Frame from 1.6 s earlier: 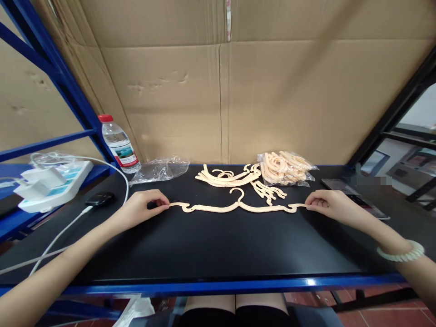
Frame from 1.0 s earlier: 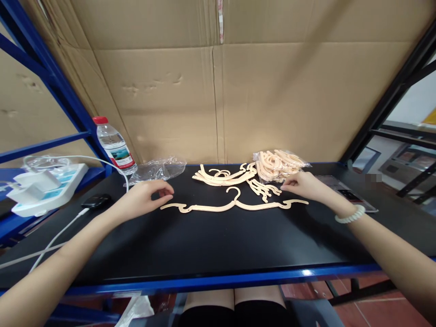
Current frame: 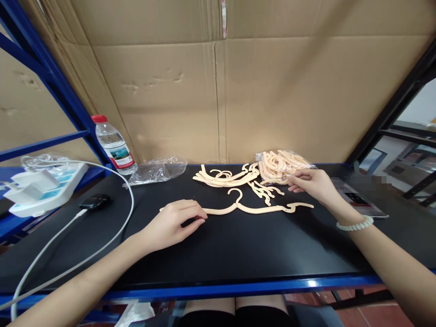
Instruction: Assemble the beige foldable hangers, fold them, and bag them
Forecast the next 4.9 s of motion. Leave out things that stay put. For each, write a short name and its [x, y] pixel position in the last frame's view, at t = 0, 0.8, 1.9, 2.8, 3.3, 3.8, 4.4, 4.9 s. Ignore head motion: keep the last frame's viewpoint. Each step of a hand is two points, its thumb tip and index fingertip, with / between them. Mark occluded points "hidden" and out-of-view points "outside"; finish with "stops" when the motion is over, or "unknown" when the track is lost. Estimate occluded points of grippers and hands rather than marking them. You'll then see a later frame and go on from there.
beige foldable hanger: [223, 181] [223, 181] [222, 182] [240, 180] [252, 169] [258, 165] [265, 169] [266, 170]
beige hanger end piece: [290, 180] [290, 178] [182, 171] [173, 173] [185, 177] [192, 178] [190, 177] [196, 179]
left hand: [202, 219]/[206, 221] [183, 194]/[182, 196] [196, 175]/[194, 177] [194, 177]/[189, 175] [203, 184]/[200, 184] [207, 191]/[208, 178] [208, 194]/[206, 186] [206, 195]/[206, 197]
right hand: [284, 178]/[289, 182] [283, 176]/[287, 179] [227, 181]/[228, 184] [258, 176]/[251, 175] [265, 172]/[260, 171] unknown

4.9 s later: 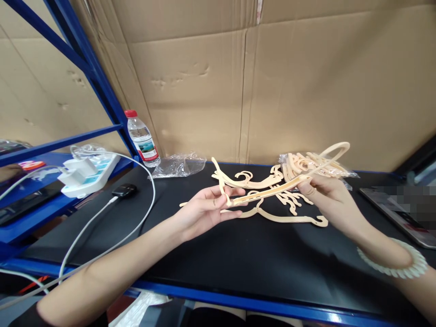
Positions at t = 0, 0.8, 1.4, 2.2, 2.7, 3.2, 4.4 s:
beige foldable hanger: [304, 176] [301, 184] [299, 186] [301, 180] [294, 182] [254, 182] [251, 213]
beige hanger end piece: [221, 180] [215, 179] [210, 181] [210, 179] [210, 178] [189, 172] [190, 203]
left hand: [231, 199]/[230, 200] [233, 199]/[224, 199] [230, 196]/[220, 196] [232, 197]/[220, 199] [233, 200]/[229, 186] [205, 187]/[202, 185] [185, 198]/[186, 198]
right hand: [295, 183]/[296, 197] [289, 190]/[302, 208] [283, 195]/[292, 212] [293, 191]/[320, 216] [290, 190]/[304, 213] unknown

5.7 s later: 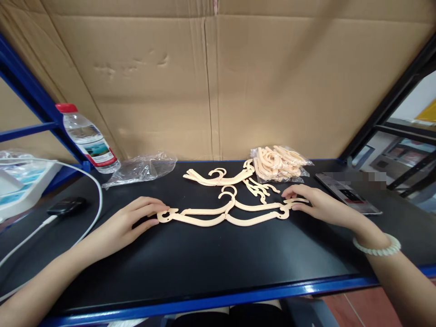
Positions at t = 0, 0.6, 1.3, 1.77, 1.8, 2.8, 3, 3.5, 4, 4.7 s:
beige foldable hanger: [225, 216] [229, 224] stops
beige foldable hanger: [221, 181] [221, 181] [221, 181] [221, 181] [221, 181] [221, 181] [221, 181] [222, 180] [222, 177] [224, 191]
beige hanger end piece: [162, 215] [164, 218] [164, 218] [158, 227] stops
left hand: [159, 222]/[172, 212] [156, 216]/[169, 212] [157, 217]/[165, 209] [145, 188]/[145, 172] [148, 184]/[148, 169] [181, 185]/[185, 180] [182, 186]/[187, 182] [192, 191]/[195, 187] [196, 184]/[196, 174] [199, 191]/[196, 185]
right hand: [289, 205]/[283, 200] [293, 200]/[290, 203] [293, 200]/[289, 202] [294, 176]/[287, 176] [291, 173]/[284, 174] [249, 179]/[243, 179] [240, 183]/[235, 179] [241, 175]/[239, 181] [250, 170]/[244, 177] [259, 188]/[255, 191]

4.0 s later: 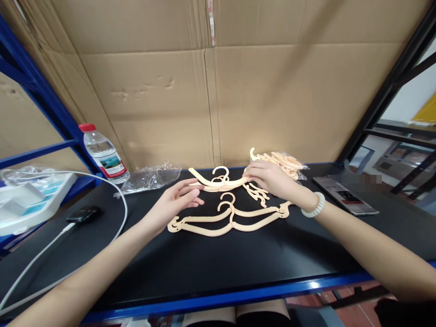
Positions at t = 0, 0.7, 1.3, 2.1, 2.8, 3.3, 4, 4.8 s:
beige foldable hanger: [224, 183] [226, 196] [237, 171] [292, 162] [312, 157] [325, 152] [332, 150] [279, 179]
beige hanger end piece: hidden hidden hidden hidden hidden hidden [243, 178] [218, 209]
left hand: [200, 190]/[201, 181] [204, 196]/[201, 191] [217, 192]/[208, 191] [264, 180]/[257, 181] [257, 202]/[256, 199] [258, 195]/[256, 199] [243, 174]/[248, 176] [214, 204]/[215, 207]
right hand: [249, 175]/[244, 182] [257, 192]/[254, 194] [269, 178]/[257, 170] [267, 173]/[257, 168] [283, 162]/[279, 165] [293, 156]/[289, 160] [289, 161]/[295, 159] [251, 200]/[258, 196]

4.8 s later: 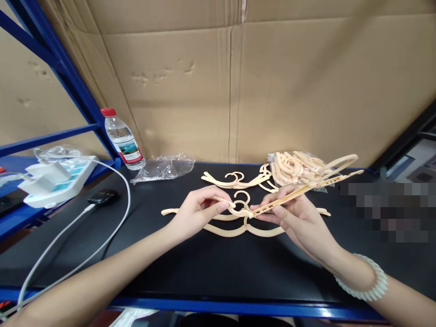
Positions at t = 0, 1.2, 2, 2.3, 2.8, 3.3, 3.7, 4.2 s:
beige foldable hanger: [312, 184] [307, 187] [313, 201] [314, 201] [316, 204] [312, 202] [313, 205] [310, 200]
beige hanger end piece: [235, 210] [220, 214] [221, 202] [227, 195] [228, 201] [227, 201] [223, 201] [216, 208]
left hand: [231, 204]/[232, 207] [247, 221]/[246, 214] [233, 210]/[227, 215] [239, 218]/[231, 216] [242, 221]/[238, 222] [245, 218]/[236, 224] [246, 217]/[234, 221] [245, 217]/[237, 224]
right hand: [275, 204]/[282, 201] [254, 215]/[264, 214] [257, 219]/[267, 215] [259, 221]/[271, 219] [258, 227]/[271, 223] [257, 227]/[271, 224] [255, 225]/[268, 224] [255, 222]/[267, 220]

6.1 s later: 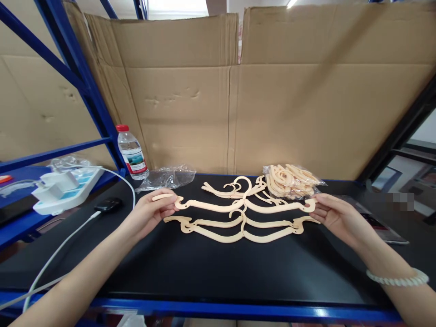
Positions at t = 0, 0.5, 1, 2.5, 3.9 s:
beige foldable hanger: [245, 201] [244, 212] [245, 217] stops
beige hanger end piece: [173, 200] [182, 209] [185, 216] [186, 222] [186, 222]
left hand: [180, 197]/[175, 196] [179, 208]/[176, 209] [181, 215]/[178, 215] [215, 196]/[218, 197] [211, 197]/[215, 198]
right hand: [315, 197]/[313, 198] [311, 211]/[311, 211] [307, 216]/[309, 217] [267, 192]/[267, 196] [271, 193]/[273, 199]

